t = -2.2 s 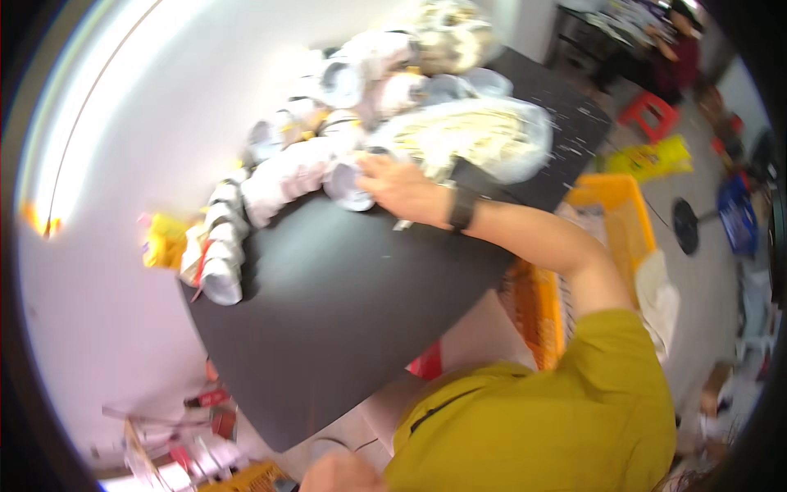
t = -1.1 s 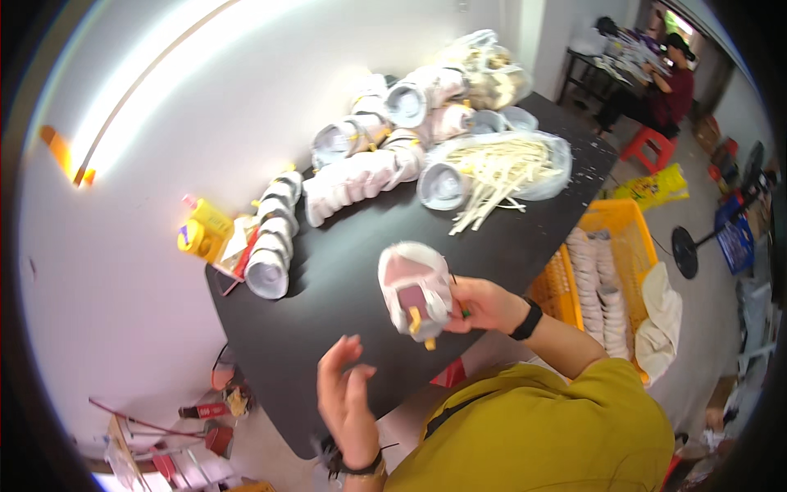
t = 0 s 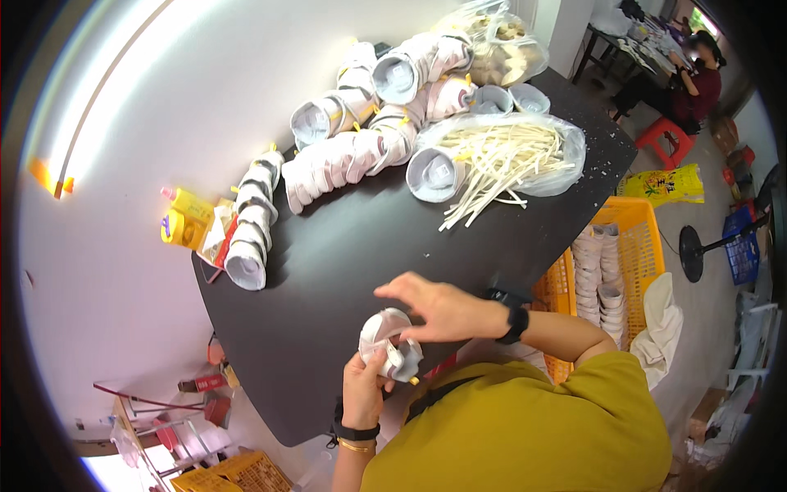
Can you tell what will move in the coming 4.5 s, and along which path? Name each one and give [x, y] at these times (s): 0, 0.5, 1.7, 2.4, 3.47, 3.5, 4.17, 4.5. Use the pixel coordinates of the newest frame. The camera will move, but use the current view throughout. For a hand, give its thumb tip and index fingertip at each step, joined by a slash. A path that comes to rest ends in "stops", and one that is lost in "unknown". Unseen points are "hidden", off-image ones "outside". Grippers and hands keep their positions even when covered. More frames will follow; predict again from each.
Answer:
white and pink shoe upper: [390, 344] [410, 348] [399, 348] [397, 349] [396, 346] [396, 346] [389, 326] [386, 316]
flat cream shoelace: hidden hidden [427, 294] [431, 303] [434, 313] [434, 312] [438, 284] [435, 282]
orange-handled lacing hook: hidden hidden [427, 335] [417, 344] [406, 349] [406, 348] hidden hidden
left hand: [380, 350]/[390, 348] [400, 352]/[406, 341] [399, 358]/[403, 349] [403, 359]/[401, 351] [397, 359]/[399, 351] [397, 358]/[399, 351] [382, 330]/[385, 328] [373, 326]/[377, 327]
right hand: [406, 328]/[384, 296] [412, 310]/[397, 295] [418, 350]/[418, 348] [410, 353]/[415, 348] [420, 355]/[425, 350] [420, 355]/[424, 350] [401, 338]/[403, 330] [392, 333]/[396, 329]

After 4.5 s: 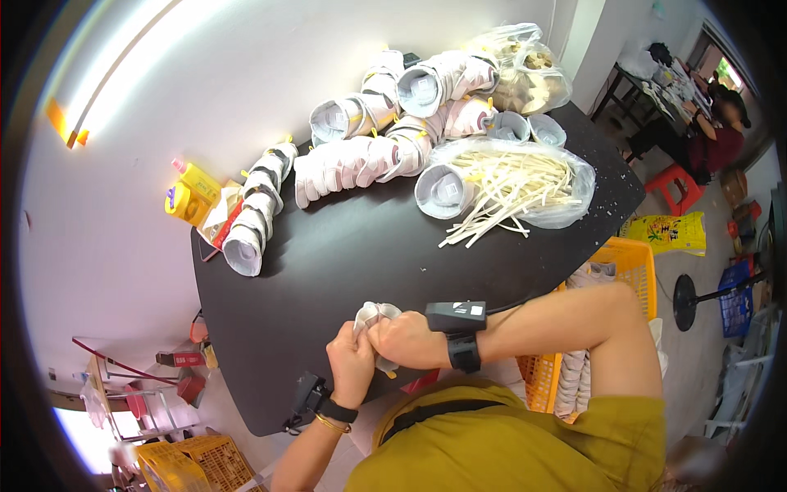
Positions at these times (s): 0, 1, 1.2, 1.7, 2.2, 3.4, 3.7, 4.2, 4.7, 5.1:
white and pink shoe upper: [375, 322] [369, 315] [375, 316] [352, 336] [376, 347] [375, 349] [374, 350] [373, 344] [359, 339] [362, 341]
flat cream shoelace: [429, 297] [418, 290] [419, 298] [392, 351] [428, 327] [413, 375] [418, 372] [367, 319] [367, 331] [372, 328]
orange-handled lacing hook: hidden hidden hidden [395, 338] hidden [401, 332] [401, 334] [401, 336] [400, 346] [386, 356]
left hand: [361, 330]/[365, 332] [359, 327]/[363, 331] [360, 328]/[363, 329] [339, 355]/[344, 342] [372, 375]/[377, 356] [379, 380]/[388, 366] [382, 381]/[387, 366] [371, 371]/[373, 361] [356, 354]/[349, 348] [359, 355]/[357, 348]
right hand: [378, 340]/[384, 337] [381, 341]/[386, 335] [381, 343]/[384, 337] [419, 341]/[414, 334] [395, 380]/[397, 373] [388, 353]/[388, 340] [391, 350]/[386, 337] [400, 340]/[392, 335] [383, 362]/[362, 347] [399, 356]/[393, 348]

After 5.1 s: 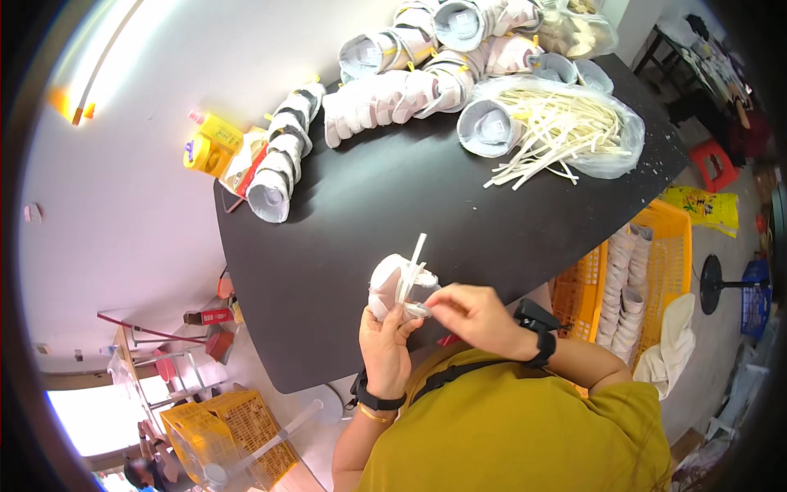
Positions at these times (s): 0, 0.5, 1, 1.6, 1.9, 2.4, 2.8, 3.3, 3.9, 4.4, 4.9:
white and pink shoe upper: [398, 288] [400, 297] [399, 305] [400, 313] [400, 312] [402, 318] [407, 313] [408, 308] [406, 309] [408, 310] [403, 315]
flat cream shoelace: [409, 273] [408, 283] [406, 294] [412, 299] [409, 297] [407, 307] [411, 309] [402, 314] [415, 325] [413, 330] [412, 333]
orange-handled lacing hook: [424, 305] [429, 301] [434, 298] [428, 314] [425, 313] [426, 310] [426, 308] [427, 305] [452, 333] [437, 324] [436, 333]
left hand: [395, 304]/[393, 295] [406, 318]/[402, 302] [406, 325]/[405, 316] [415, 331]/[401, 314] [416, 329]/[401, 313] [398, 334]/[386, 313] [405, 333]/[403, 320] [411, 330]/[409, 312] [406, 329]/[403, 309] [410, 335]/[402, 318] [405, 333]/[397, 319]
right hand: [439, 304]/[433, 295] [414, 312]/[415, 297] [421, 314]/[417, 306] [422, 316]/[420, 304] [419, 313]/[421, 303] [421, 332]/[416, 312] [430, 328]/[424, 311] [419, 325]/[424, 310] [431, 338]/[427, 330] [423, 332]/[432, 340] [425, 337]/[431, 332]

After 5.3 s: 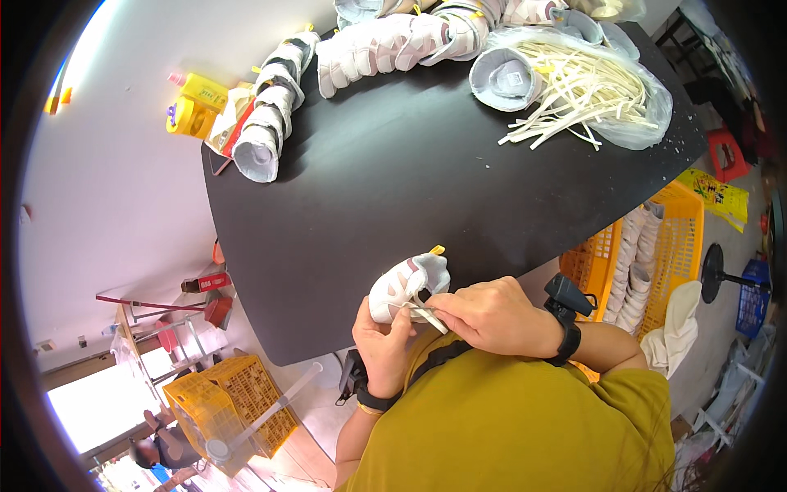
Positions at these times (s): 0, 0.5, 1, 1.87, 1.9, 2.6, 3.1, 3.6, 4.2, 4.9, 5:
white and pink shoe upper: [406, 287] [405, 286] [399, 269] [405, 266] [404, 265] [421, 289] [420, 292] [423, 288] [405, 297] [426, 305] [427, 303]
flat cream shoelace: [423, 314] [424, 313] [417, 299] [420, 305] [420, 305] [430, 307] [429, 308] [430, 302] [410, 304] [426, 278] [426, 275]
orange-handled lacing hook: [425, 306] [424, 305] [419, 297] [411, 286] [411, 285] [451, 274] [449, 278] [453, 276] [437, 265] [419, 253] [419, 249]
left hand: [405, 306]/[397, 292] [408, 310]/[399, 294] [403, 298]/[397, 290] [403, 294]/[402, 289] [401, 291]/[400, 288] [416, 290]/[416, 274] [412, 298]/[411, 282] [413, 290]/[412, 276] [417, 332]/[426, 320] [421, 312]/[418, 304] [422, 311]/[418, 305]
right hand: [443, 316]/[436, 306] [438, 312]/[435, 307] [429, 295]/[439, 302] [422, 292]/[430, 296] [427, 294]/[434, 298] [436, 285]/[435, 285] [438, 292]/[429, 286] [438, 288]/[431, 287] [441, 310]/[424, 299] [426, 255]/[425, 248] [425, 252]/[425, 244]

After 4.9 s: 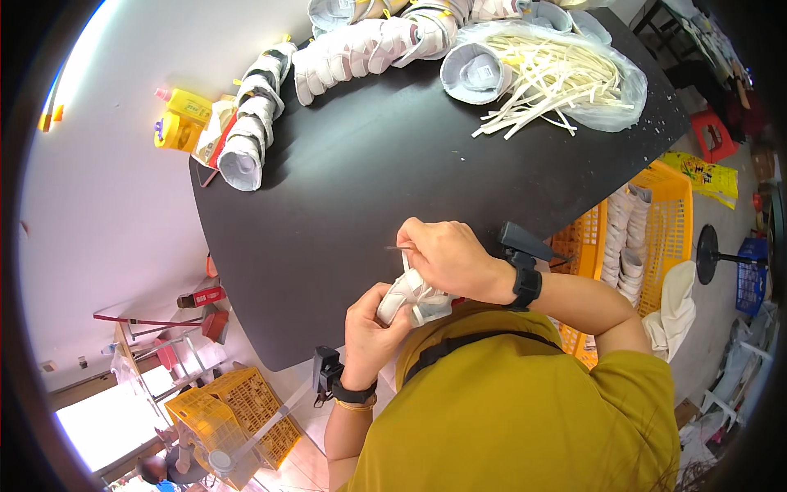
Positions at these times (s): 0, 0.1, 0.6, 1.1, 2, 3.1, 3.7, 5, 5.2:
white and pink shoe upper: [412, 300] [413, 299] [408, 303] [398, 295] [402, 294] [388, 290] [386, 292] [353, 274] [378, 280]
flat cream shoelace: [409, 273] [410, 270] [414, 295] [402, 295] [415, 296] [403, 305] [405, 308] [368, 281] [383, 290]
orange-handled lacing hook: [401, 248] [401, 245] [392, 250] hidden hidden hidden hidden [410, 299] [442, 255]
left hand: [407, 307]/[404, 300] [408, 307]/[404, 300] [408, 309]/[405, 299] [389, 301]/[392, 286] [411, 305]/[410, 293] [390, 305]/[383, 290] [393, 308]/[382, 296] [356, 286]/[354, 281] [364, 288]/[365, 278]
right hand: [408, 250]/[407, 243] [408, 248]/[407, 240] [402, 248]/[408, 243] [403, 252]/[402, 238] [424, 307]/[435, 311] [425, 311]/[434, 311] [419, 307]/[425, 318] [421, 309]/[429, 314] [426, 276]/[425, 277]

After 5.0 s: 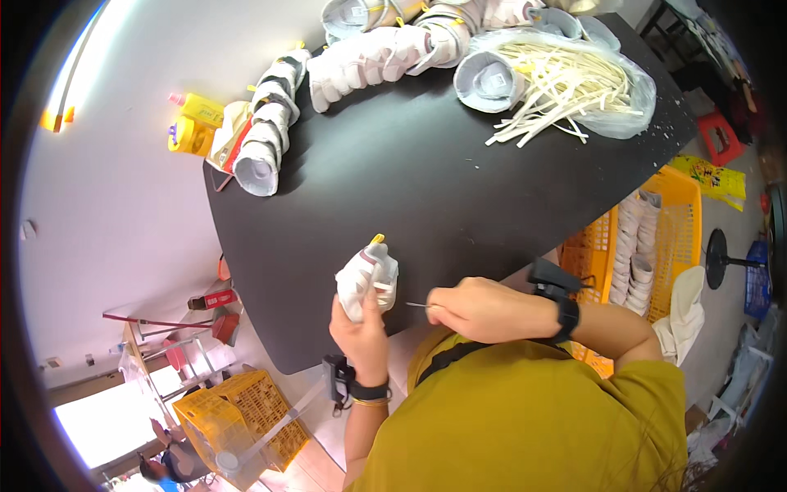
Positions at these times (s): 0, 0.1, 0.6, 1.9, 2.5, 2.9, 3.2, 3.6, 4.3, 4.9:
white and pink shoe upper: [366, 280] [391, 286] [416, 293] [423, 299] [417, 294] [414, 291] [418, 305] [412, 272] stops
flat cream shoelace: [381, 288] [396, 296] [428, 298] [436, 304] [429, 300] [423, 295] [427, 295] [423, 271] stops
orange-handled lacing hook: [423, 305] [454, 262] [438, 276] [444, 281] [450, 275] [453, 281] [461, 285] [453, 276] stops
left hand: [369, 292]/[367, 287] [378, 295]/[378, 284] [417, 298]/[414, 284] [425, 302]/[423, 285] [417, 294]/[418, 282] [408, 286]/[413, 277] [363, 286]/[416, 288] [416, 299]/[416, 283] [425, 299]/[419, 288] [421, 301]/[415, 290]
right hand: [433, 315]/[441, 320] [439, 282]/[437, 283] [432, 283]/[440, 281] [443, 287]/[449, 277] [440, 302]/[446, 308] [440, 302]/[441, 298] [449, 311]/[455, 305] [430, 287]/[432, 292] [436, 285]/[432, 292] [430, 296]/[432, 293]

